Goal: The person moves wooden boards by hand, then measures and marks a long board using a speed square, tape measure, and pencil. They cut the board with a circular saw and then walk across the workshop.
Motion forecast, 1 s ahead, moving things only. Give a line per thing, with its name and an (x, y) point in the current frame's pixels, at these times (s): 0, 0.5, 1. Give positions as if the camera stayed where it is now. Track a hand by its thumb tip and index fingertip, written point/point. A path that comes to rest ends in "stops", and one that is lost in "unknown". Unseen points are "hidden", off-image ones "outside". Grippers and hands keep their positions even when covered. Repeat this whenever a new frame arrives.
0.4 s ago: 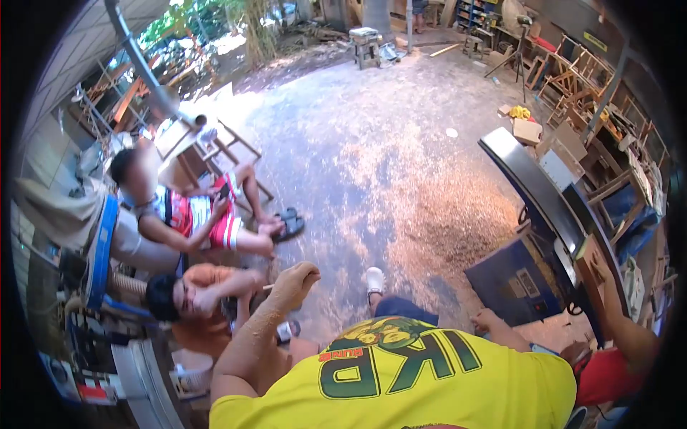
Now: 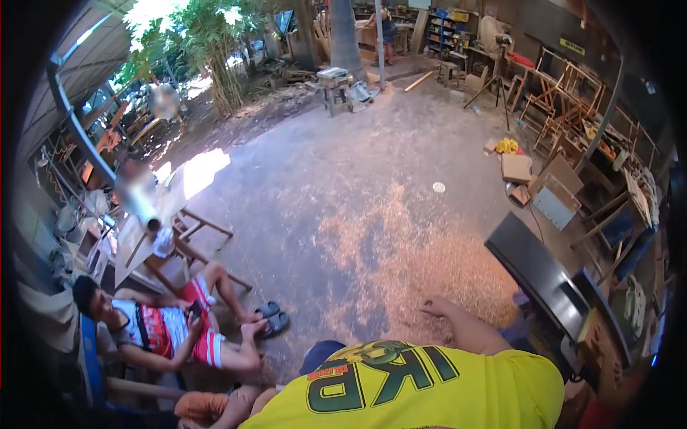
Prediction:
left hand: (284, 386)/(281, 385) (305, 203)/(302, 206) (344, 123)/(342, 125)
right hand: (420, 310)/(425, 310) (417, 219)/(423, 225) (420, 128)/(422, 131)

